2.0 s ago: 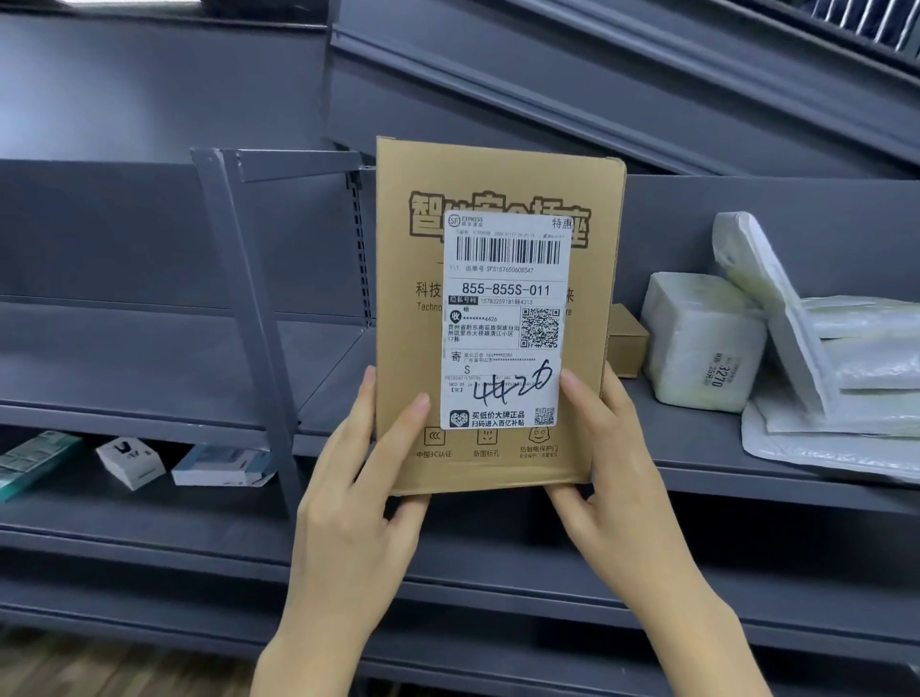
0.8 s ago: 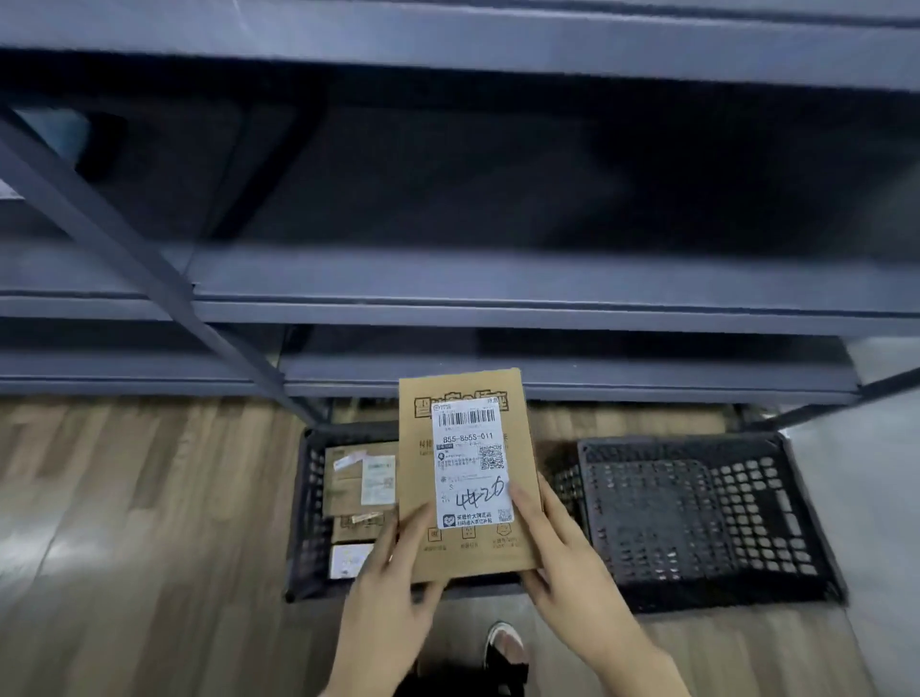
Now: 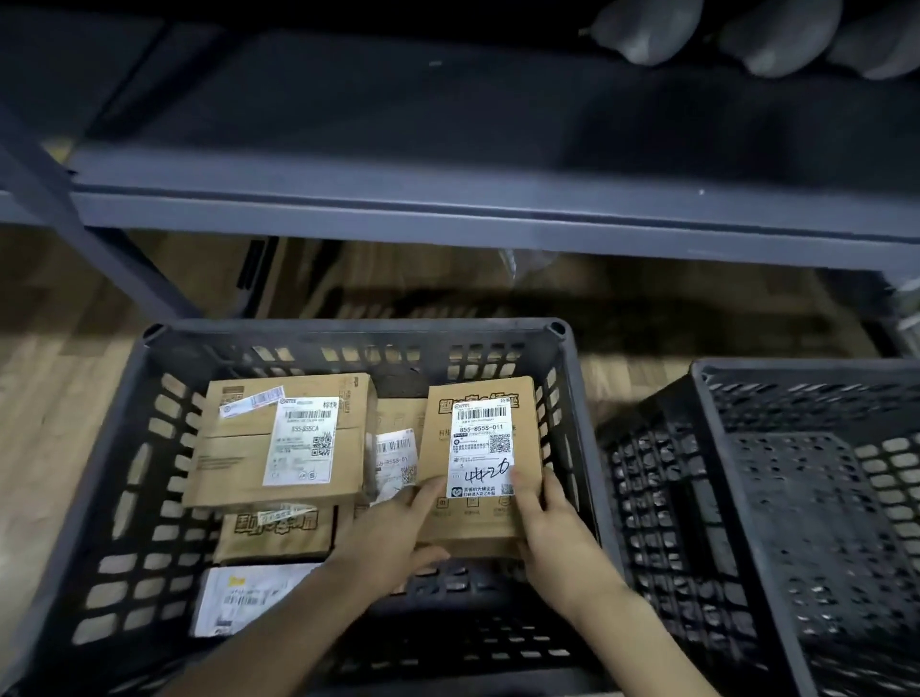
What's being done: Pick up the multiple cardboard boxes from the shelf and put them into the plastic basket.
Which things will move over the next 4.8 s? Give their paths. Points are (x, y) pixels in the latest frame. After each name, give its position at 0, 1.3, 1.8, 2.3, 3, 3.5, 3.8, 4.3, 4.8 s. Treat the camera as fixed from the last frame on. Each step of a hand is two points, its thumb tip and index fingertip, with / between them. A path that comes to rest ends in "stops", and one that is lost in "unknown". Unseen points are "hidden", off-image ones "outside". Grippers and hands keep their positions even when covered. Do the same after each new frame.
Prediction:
small printed cardboard box with handwritten label: (480, 463) (480, 468) (480, 468) (480, 461) (483, 462) (478, 476) (478, 473) (461, 475) (459, 465)
left hand: (453, 542)/(447, 463) (449, 543)/(453, 481) (441, 546)/(446, 486) (436, 545)/(444, 487) (438, 547)/(446, 497) (465, 568)/(451, 453) (467, 555)/(460, 454) (429, 528)/(432, 460) (413, 582)/(389, 486)
right hand: (530, 536)/(509, 454) (487, 555)/(482, 450) (494, 530)/(464, 451) (490, 534)/(472, 457) (489, 544)/(467, 475) (466, 509)/(479, 423) (464, 513)/(479, 439) (474, 552)/(454, 459) (485, 527)/(455, 451)

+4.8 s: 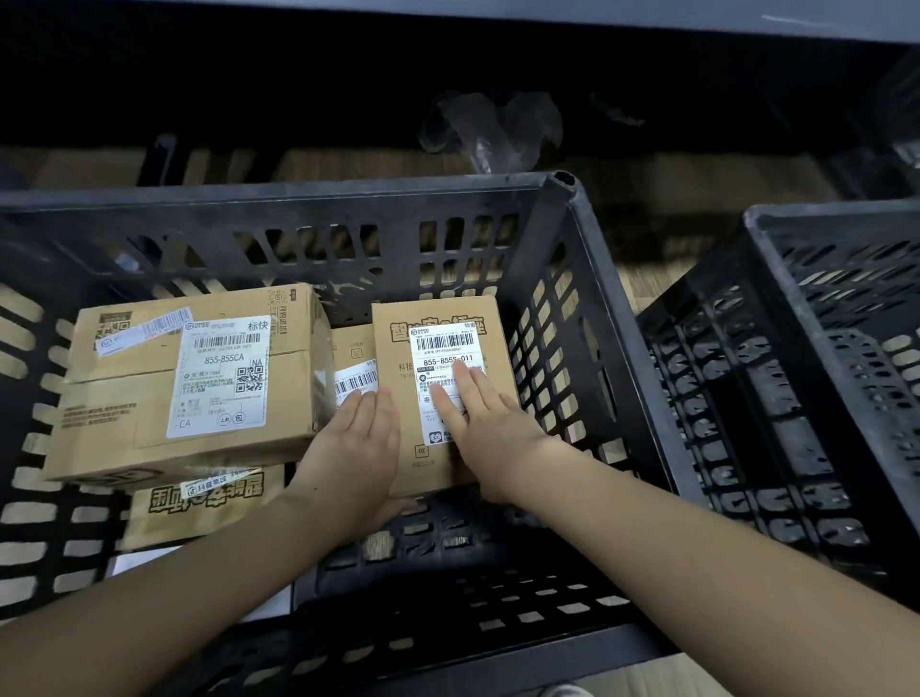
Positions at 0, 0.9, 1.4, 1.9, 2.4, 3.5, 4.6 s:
small printed cardboard box with handwritten label: (446, 392) (458, 392) (451, 392) (393, 396) (392, 396) (328, 205) (328, 205)
left hand: (400, 541)/(358, 427) (402, 525)/(398, 423) (442, 474)/(429, 392) (371, 509)/(359, 418) (374, 493)/(361, 424) unknown
right hand: (485, 464)/(439, 374) (482, 486)/(474, 401) (483, 489)/(460, 401) (477, 457)/(408, 384) (454, 454)/(402, 387) unknown

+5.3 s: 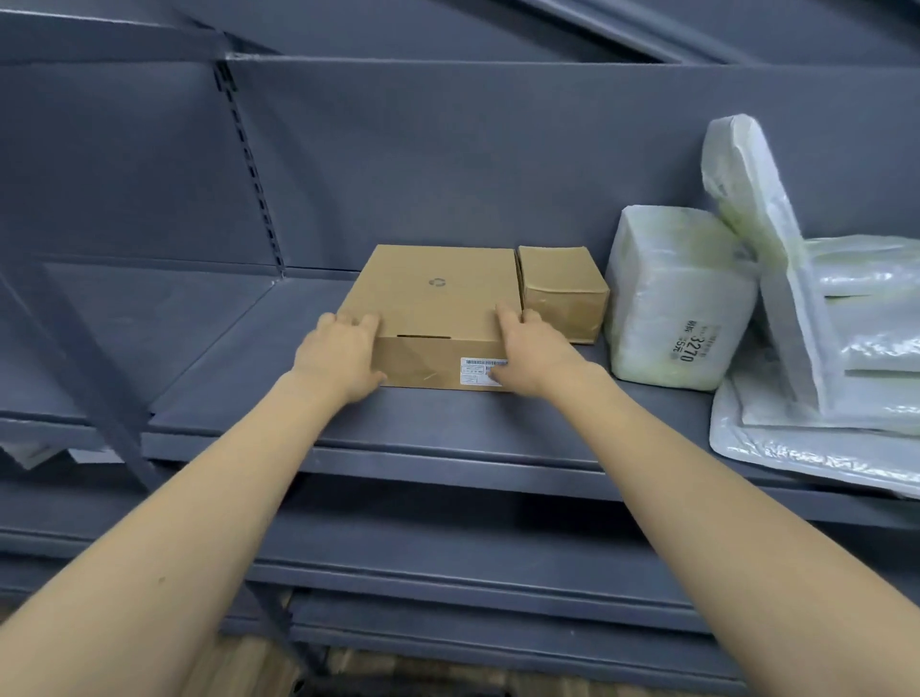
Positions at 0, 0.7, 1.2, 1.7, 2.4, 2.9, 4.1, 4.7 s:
large flat cardboard box with recycling logo: (434, 309) (386, 343) (182, 425) outside outside hidden hidden hidden
left hand: (385, 372)/(372, 320) (338, 425)/(315, 382) (115, 570)/(174, 472) outside/(0, 527) outside outside outside outside
right hand: (493, 370)/(499, 301) (467, 428)/(487, 357) (406, 565)/(438, 485) (346, 623)/(477, 488) outside/(289, 594) outside outside outside

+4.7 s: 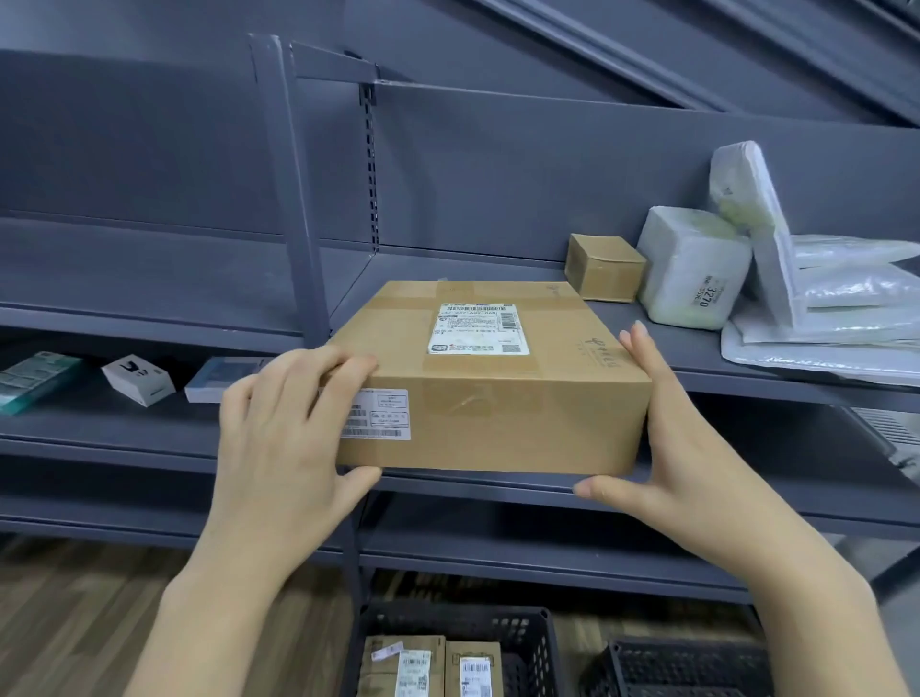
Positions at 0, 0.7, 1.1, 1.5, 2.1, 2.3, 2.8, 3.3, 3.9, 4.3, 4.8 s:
large flat cardboard box with recycling logo: (486, 371) (472, 315) (470, 262) (471, 282) (459, 311) (475, 374) (490, 594) outside stops
left hand: (358, 472)/(360, 366) (410, 471)/(354, 318) (358, 473)/(355, 351) (414, 504)/(369, 367) (401, 529)/(357, 399) (422, 568)/(383, 442) outside/(423, 635) outside outside outside outside
right hand: (577, 490)/(643, 328) (596, 449)/(607, 369) (571, 463)/(593, 367) (542, 471)/(597, 359) (532, 494)/(587, 380) (541, 543)/(588, 440) outside/(569, 626) outside outside outside outside

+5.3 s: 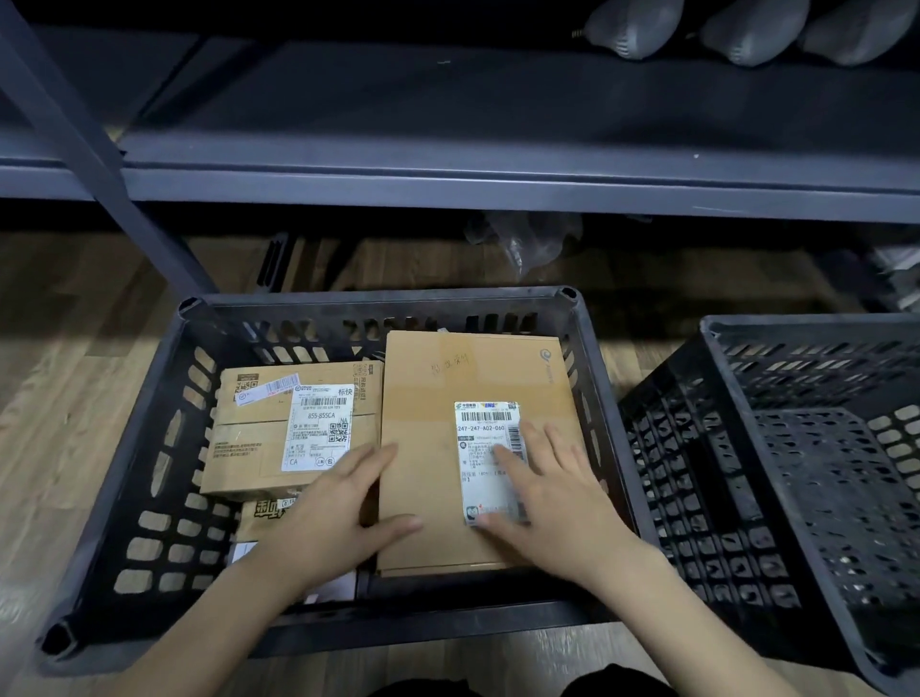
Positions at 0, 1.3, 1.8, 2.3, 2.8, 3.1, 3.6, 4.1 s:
left hand: (434, 520)/(398, 429) (376, 456)/(373, 414) (315, 468)/(341, 404) (310, 469)/(350, 411) (302, 524)/(379, 430) (334, 485)/(374, 433) (355, 472)/(375, 434) (350, 471)/(376, 442)
right hand: (474, 508)/(493, 428) (450, 437)/(459, 390) (360, 485)/(359, 436) (369, 484)/(372, 432) (366, 484)/(375, 424) (370, 478)/(373, 426) (366, 488)/(371, 423) (369, 487)/(381, 417)

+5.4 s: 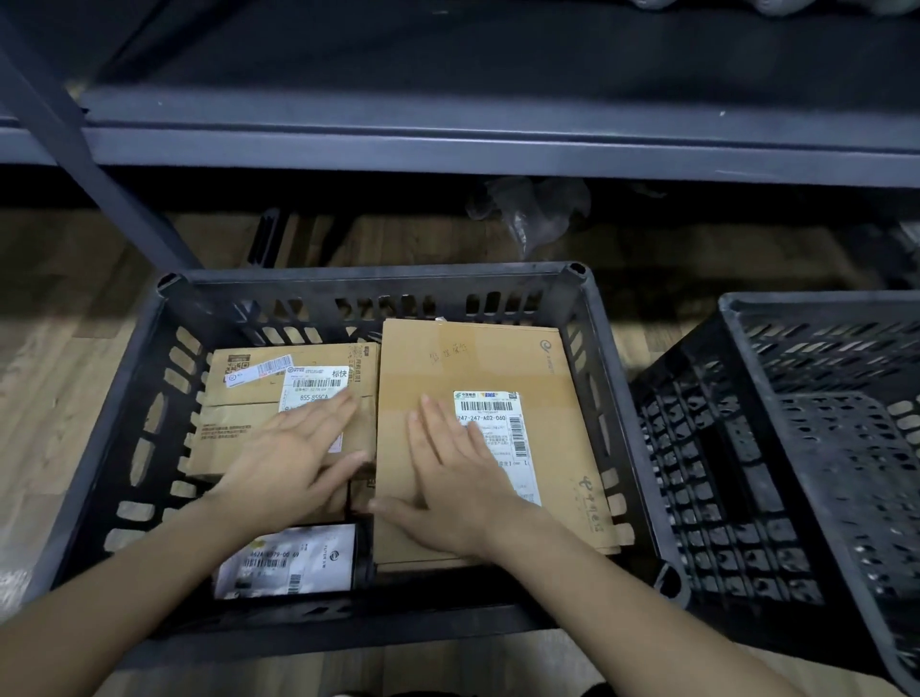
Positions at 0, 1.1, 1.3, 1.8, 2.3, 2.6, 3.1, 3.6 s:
large flat cardboard box with recycling logo: (486, 440) (489, 440) (488, 439) (479, 400) (479, 400) (479, 400) (479, 400) hidden
left hand: (370, 450)/(354, 398) (462, 536)/(411, 387) (467, 534)/(414, 387) (426, 498)/(367, 413) unknown
right hand: (374, 499)/(414, 405) (485, 512)/(522, 397) (486, 513)/(521, 400) (495, 530)/(535, 419) unknown

